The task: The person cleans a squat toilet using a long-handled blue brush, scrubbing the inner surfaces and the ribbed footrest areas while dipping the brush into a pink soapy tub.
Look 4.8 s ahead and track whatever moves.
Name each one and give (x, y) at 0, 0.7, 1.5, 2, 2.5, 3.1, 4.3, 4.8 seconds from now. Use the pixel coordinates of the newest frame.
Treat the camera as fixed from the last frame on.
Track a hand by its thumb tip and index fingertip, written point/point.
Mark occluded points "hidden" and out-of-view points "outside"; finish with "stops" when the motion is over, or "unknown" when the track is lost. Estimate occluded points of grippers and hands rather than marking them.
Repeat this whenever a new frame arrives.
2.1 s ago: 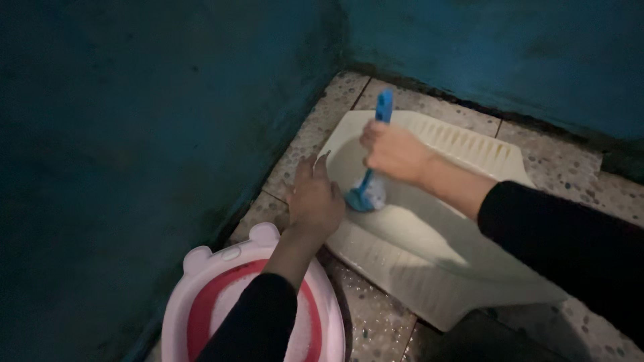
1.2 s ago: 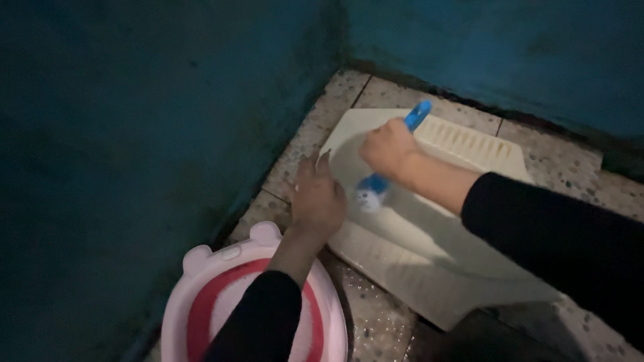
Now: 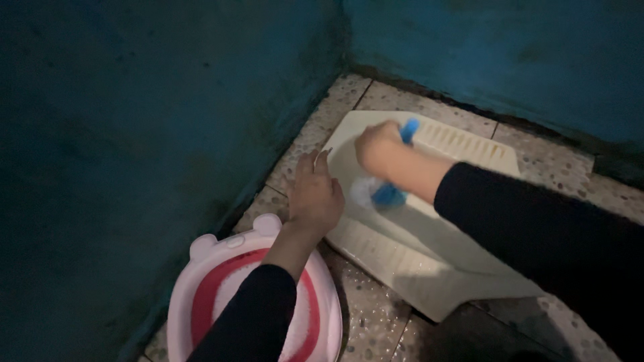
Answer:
long-handled blue toilet brush: (396, 166) (384, 136) (398, 162) (398, 163) (395, 171) (419, 130) (303, 286) (358, 236)
left hand: (332, 184)/(322, 151) (340, 184)/(329, 151) (329, 189)/(318, 157) (329, 189)/(317, 157) (328, 188)/(318, 156) (321, 191)/(311, 157) (234, 251)/(229, 217) (249, 206)/(242, 174)
right hand: (375, 165)/(372, 155) (388, 148)/(389, 146) (411, 163)/(422, 163) (408, 161)/(410, 157) (401, 173)/(404, 165) (425, 139)/(414, 133) (309, 294)/(287, 287) (365, 231)/(359, 238)

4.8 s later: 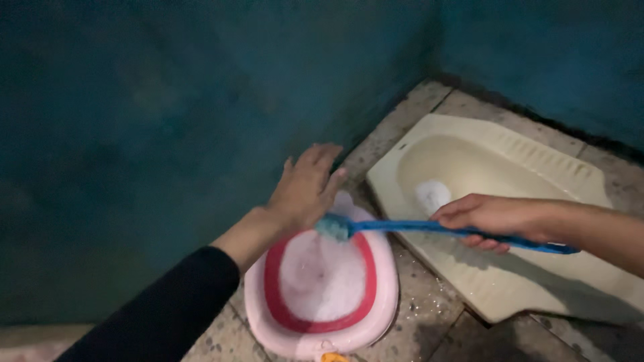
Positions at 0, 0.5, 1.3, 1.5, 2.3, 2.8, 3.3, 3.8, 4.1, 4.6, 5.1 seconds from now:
long-handled blue toilet brush: (433, 227) (474, 198) (420, 206) (440, 222) (456, 242) (483, 229) (480, 240) (483, 224) (497, 223) (492, 214) (432, 201)
left hand: (343, 174)/(338, 148) (387, 179)/(388, 154) (384, 185)/(387, 160) (384, 182)/(390, 158) (405, 175)/(404, 151) (401, 174)/(404, 149) (400, 171)/(404, 146) (390, 179)/(392, 155) (390, 184)/(391, 160) (391, 180)/(396, 155) (389, 180)/(396, 153)
right hand: (441, 222)/(432, 230) (485, 201)/(481, 209) (417, 202)/(411, 209) (440, 227)/(433, 227) (462, 253)/(451, 235) (491, 237)/(472, 217) (504, 253)/(480, 236) (512, 254)/(484, 222) (521, 241)/(502, 228) (510, 222)/(496, 212) (430, 204)/(427, 205)

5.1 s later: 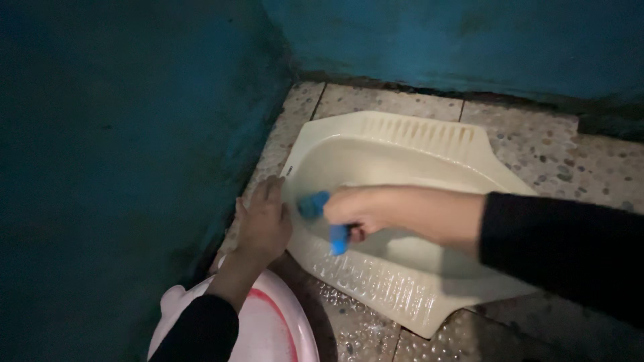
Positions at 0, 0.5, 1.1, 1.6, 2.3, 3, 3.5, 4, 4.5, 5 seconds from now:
long-handled blue toilet brush: (330, 215) (322, 210) (304, 155) (303, 153) (304, 159) (311, 151) (312, 122) (315, 127) (324, 122) (334, 109)
left hand: (284, 209)/(280, 177) (298, 218)/(309, 177) (304, 188)/(309, 181) (275, 178)/(284, 151) (271, 183)/(278, 155) (278, 182)/(281, 154) (280, 182)/(282, 152) (282, 164)/(286, 132) (287, 139)/(281, 107) (306, 139)/(296, 107)
right hand: (330, 220)/(328, 221) (326, 202)/(326, 207) (302, 171)/(307, 159) (302, 156)/(302, 146) (299, 162)/(296, 144) (300, 151)/(303, 135) (308, 130)/(315, 114) (306, 129)/(317, 111) (312, 131)/(323, 106) (323, 118)/(331, 83)

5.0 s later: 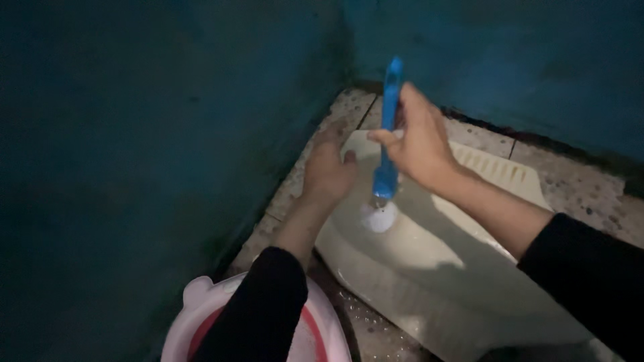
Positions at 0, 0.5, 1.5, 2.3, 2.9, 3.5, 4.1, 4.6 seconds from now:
long-handled blue toilet brush: (388, 131) (412, 134) (373, 187) (364, 185) (361, 167) (378, 151) (368, 157) (349, 164)
left hand: (351, 154)/(346, 121) (351, 161)/(346, 127) (355, 166)/(349, 133) (321, 174)/(328, 137) (313, 182)/(321, 141) (313, 182)/(322, 142) (302, 188)/(309, 144) (310, 177)/(312, 143)
right hand: (375, 137)/(391, 105) (399, 126)/(425, 109) (375, 189)/(367, 173) (368, 186)/(357, 170) (365, 172)/(357, 157) (375, 154)/(369, 135) (363, 158)/(361, 145) (336, 170)/(335, 137)

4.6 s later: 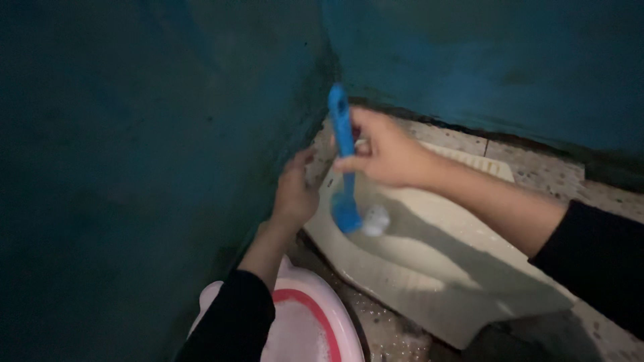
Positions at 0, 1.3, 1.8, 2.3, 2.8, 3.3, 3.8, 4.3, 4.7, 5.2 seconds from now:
long-handled blue toilet brush: (347, 161) (403, 135) (426, 156) (366, 209) (383, 172) (418, 148) (459, 150) (494, 180) (510, 176) (433, 189)
left hand: (310, 181)/(311, 150) (380, 161)/(377, 157) (356, 176)/(366, 155) (312, 172)/(310, 141) (312, 166)/(311, 139) (342, 149)/(335, 124) (358, 144)/(349, 117) (419, 147)/(406, 117) (427, 145)/(413, 117) (345, 178)/(337, 149)
right hand: (336, 166)/(334, 139) (425, 118)/(463, 43) (430, 167)/(417, 150) (386, 217)/(359, 204) (421, 189)/(390, 169) (445, 171)/(418, 140) (479, 180)/(461, 143) (524, 211)/(502, 179) (539, 200)/(517, 173) (448, 203)/(431, 180)

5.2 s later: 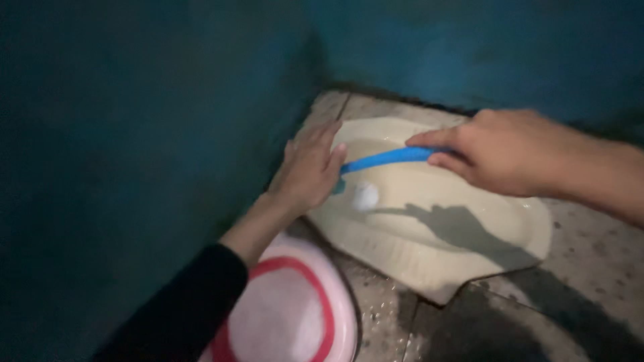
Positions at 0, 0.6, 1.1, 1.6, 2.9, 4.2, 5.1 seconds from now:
long-handled blue toilet brush: (418, 154) (312, 276) (314, 273) (343, 259) (352, 205) (414, 178) (457, 174)
left hand: (338, 149)/(330, 124) (239, 274)/(227, 238) (237, 291)/(221, 249) (246, 262)/(230, 224) (319, 174)/(306, 153) (317, 172)/(305, 150) (348, 160)/(331, 133)
right hand: (431, 164)/(417, 147) (339, 276)/(303, 266) (338, 274)/(308, 262) (366, 253)/(359, 253) (346, 211)/(354, 222) (421, 175)/(410, 175) (462, 181)/(442, 171)

